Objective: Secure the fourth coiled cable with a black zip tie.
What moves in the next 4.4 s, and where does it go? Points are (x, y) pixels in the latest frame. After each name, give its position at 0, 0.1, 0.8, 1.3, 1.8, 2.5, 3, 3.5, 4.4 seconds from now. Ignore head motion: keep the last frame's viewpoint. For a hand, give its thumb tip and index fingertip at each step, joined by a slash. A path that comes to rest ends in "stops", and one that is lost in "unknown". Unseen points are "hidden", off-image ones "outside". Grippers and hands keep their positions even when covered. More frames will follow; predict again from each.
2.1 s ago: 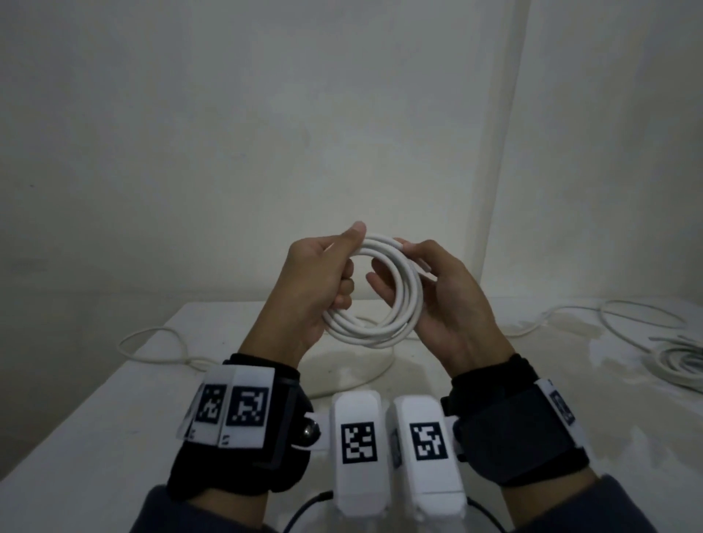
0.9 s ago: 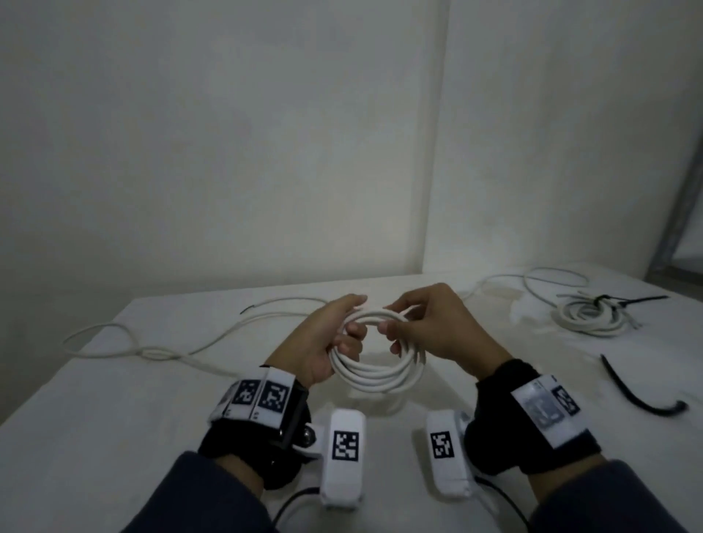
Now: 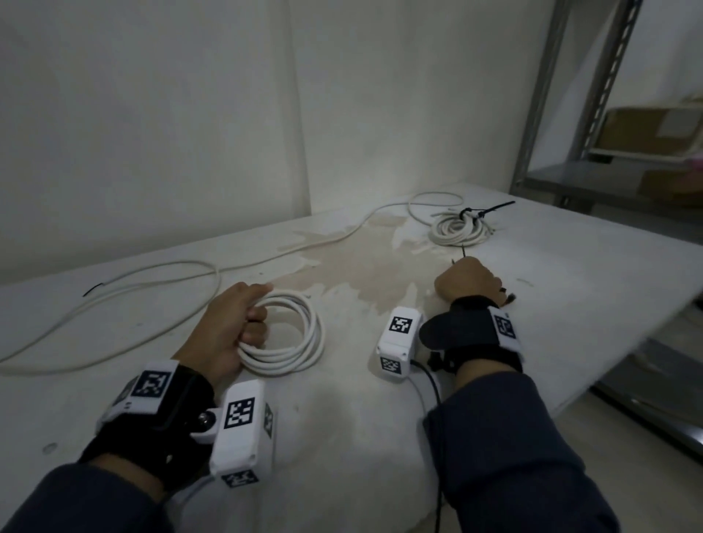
coiled white cable: (281, 333) (282, 333) (270, 335) (165, 375) (164, 375) (166, 374) stops
black zip tie: (481, 285) (478, 286) (360, 238) (22, 317) (16, 352) outside outside outside outside
left hand: (270, 286)/(243, 295) (270, 286)/(243, 295) (255, 286)/(229, 297) (147, 318)/(107, 339) (148, 313)/(114, 337) (141, 318)/(147, 329) (146, 300)/(165, 306) (150, 299)/(168, 302) (153, 294)/(174, 302)
right hand: (449, 280)/(456, 278) (455, 279)/(461, 277) (369, 237)/(365, 216) (135, 304)/(144, 294) (136, 348)/(141, 333) (138, 352)/(137, 344) (142, 301)/(133, 283) (152, 309)/(133, 289) (162, 308)/(134, 295)

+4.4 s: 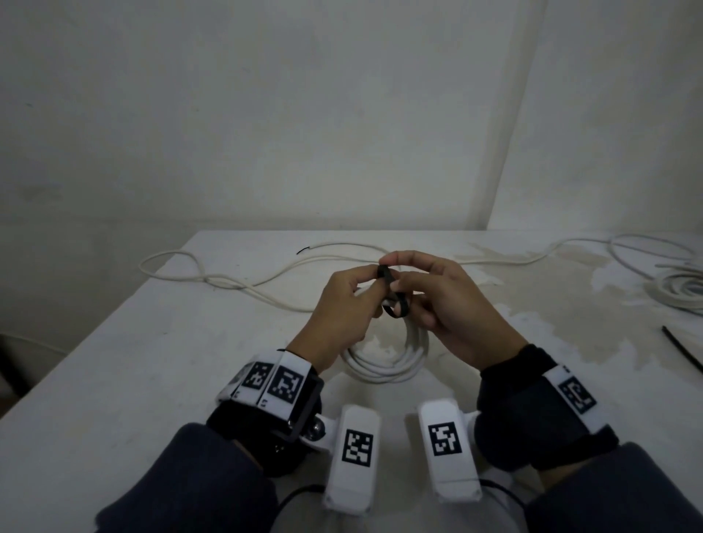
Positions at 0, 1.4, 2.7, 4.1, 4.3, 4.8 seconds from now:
coiled white cable: (386, 341) (387, 340) (386, 335) (404, 345) (401, 349) (489, 335)
black zip tie: (393, 293) (401, 292) (393, 284) (428, 277) (423, 280) (508, 266)
left hand: (390, 270)/(404, 283) (390, 274)/(409, 272) (385, 270)/(383, 290) (430, 294)/(416, 302) (427, 300)/(410, 304) (511, 285)/(500, 288)
right hand: (395, 285)/(378, 267) (395, 268)/(390, 267) (397, 263)/(392, 271) (429, 259)/(432, 275) (422, 264)/(427, 278) (510, 241)/(499, 259)

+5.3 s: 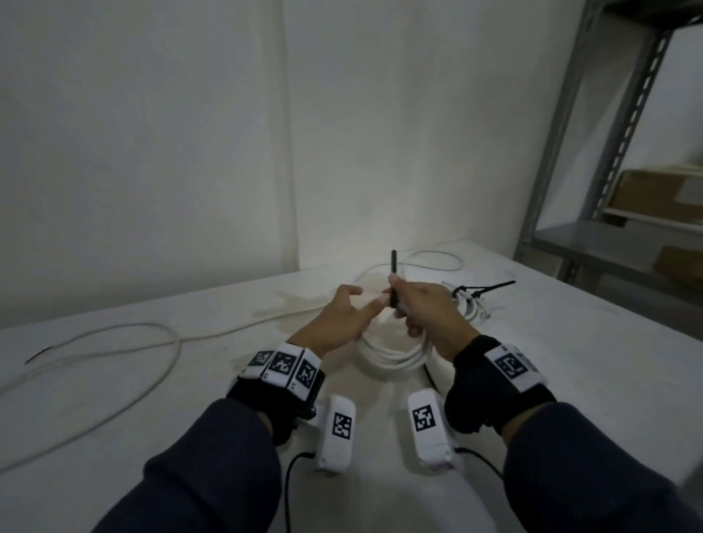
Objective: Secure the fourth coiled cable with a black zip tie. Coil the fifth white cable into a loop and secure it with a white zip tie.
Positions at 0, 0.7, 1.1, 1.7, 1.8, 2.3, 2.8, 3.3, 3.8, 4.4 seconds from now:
coiled white cable: (394, 339) (429, 307) (434, 297) stops
black zip tie: (393, 280) (428, 258) (426, 263) stops
long loose white cable: (181, 340) (268, 251) (164, 223) (193, 408) (195, 404) (195, 312) (174, 350) (186, 370) (232, 378) (217, 347)
left hand: (382, 291)/(366, 294) (255, 245)/(271, 243) (77, 207)/(98, 208) outside outside/(18, 494) (51, 286)/(55, 305) (19, 394)/(14, 389) (18, 399)/(31, 380) (91, 422)/(126, 406) (79, 415)/(88, 404)
right hand: (393, 272)/(386, 296) (425, 272)/(446, 261) (306, 294)/(319, 298) (256, 343)/(260, 346) (250, 325)/(238, 322) (145, 443)/(100, 435) (225, 349)/(191, 351) (121, 379)/(110, 377) (106, 409)/(116, 394) (82, 433)/(117, 367)

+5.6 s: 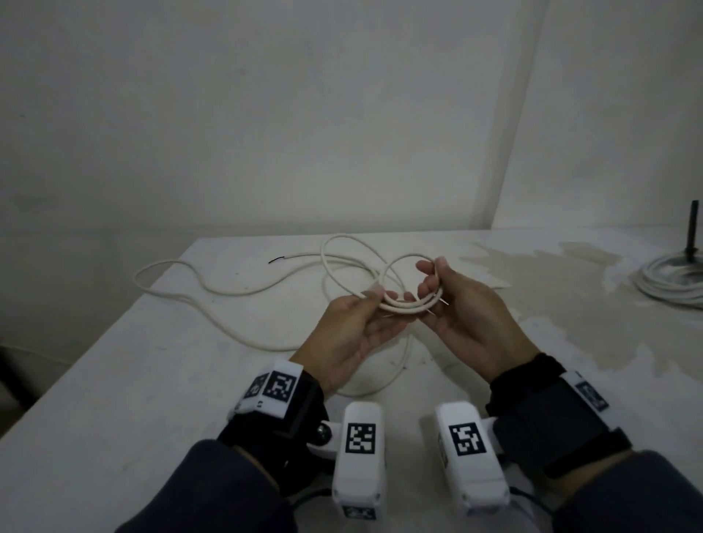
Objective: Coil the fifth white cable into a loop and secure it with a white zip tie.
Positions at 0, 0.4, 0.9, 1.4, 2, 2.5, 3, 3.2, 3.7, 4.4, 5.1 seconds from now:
long loose white cable: (400, 286) (395, 298) (403, 303) (400, 324) (389, 324) (393, 312) (396, 285) (419, 254) (422, 252) (403, 307) (400, 318)
left hand: (383, 287)/(403, 294) (363, 272)/(371, 258) (386, 280)/(405, 299) (410, 272)/(416, 307) (396, 284)/(384, 309) (382, 269)/(387, 296) (370, 254)/(389, 290) (406, 295)/(431, 363) (405, 294)/(409, 277) (378, 261)/(396, 250) (380, 283)/(414, 280)
right hand: (435, 258)/(415, 266) (421, 260)/(399, 279) (408, 269)/(421, 254) (402, 275)/(424, 290) (414, 287)/(403, 277) (411, 275)/(421, 284) (422, 261)/(413, 277) (455, 233)/(447, 247) (467, 228)/(453, 239) (415, 268)/(395, 290) (406, 276)/(426, 285)

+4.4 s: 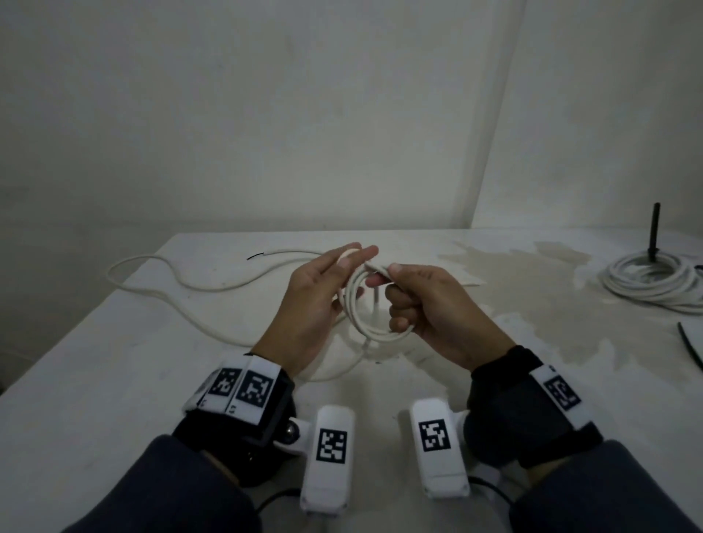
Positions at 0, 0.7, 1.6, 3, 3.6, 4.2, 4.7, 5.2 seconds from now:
long loose white cable: (377, 302) (372, 313) (376, 310) (465, 266) (399, 290) (382, 327) (372, 330) (373, 325)
left hand: (353, 256)/(370, 246) (354, 279)/(386, 276) (373, 261)/(382, 277) (420, 323)/(434, 376) (318, 266)/(330, 260) (370, 272)/(391, 266) (369, 285)/(381, 299) (358, 288)/(370, 293)
right hand: (388, 264)/(369, 286) (379, 272)/(398, 280) (377, 293)/(379, 282) (502, 239)/(492, 250) (424, 247)/(419, 270) (383, 276)/(394, 307) (370, 290)/(368, 317) (375, 284)/(393, 297)

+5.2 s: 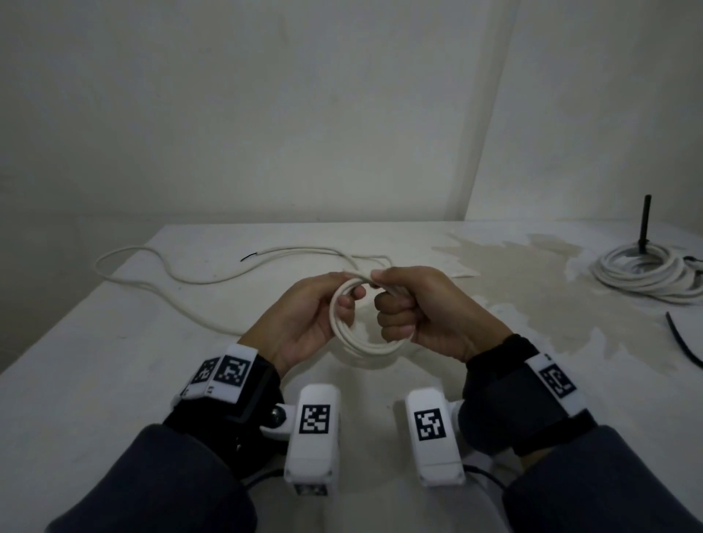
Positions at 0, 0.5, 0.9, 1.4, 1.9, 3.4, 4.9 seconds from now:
long loose white cable: (368, 315) (367, 317) (362, 320) (364, 298) (371, 287) (381, 307) (367, 297)
left hand: (352, 279)/(364, 283) (364, 265)/(363, 284) (367, 269)/(357, 293) (350, 241)/(350, 265) (341, 241)/(356, 273) (363, 276)/(388, 262) (346, 249)/(360, 250)
right hand: (369, 275)/(388, 288) (363, 276)/(389, 283) (379, 278)/(385, 291) (383, 256)/(362, 286) (392, 239)/(385, 264) (389, 259)/(385, 239) (391, 260)/(393, 261)

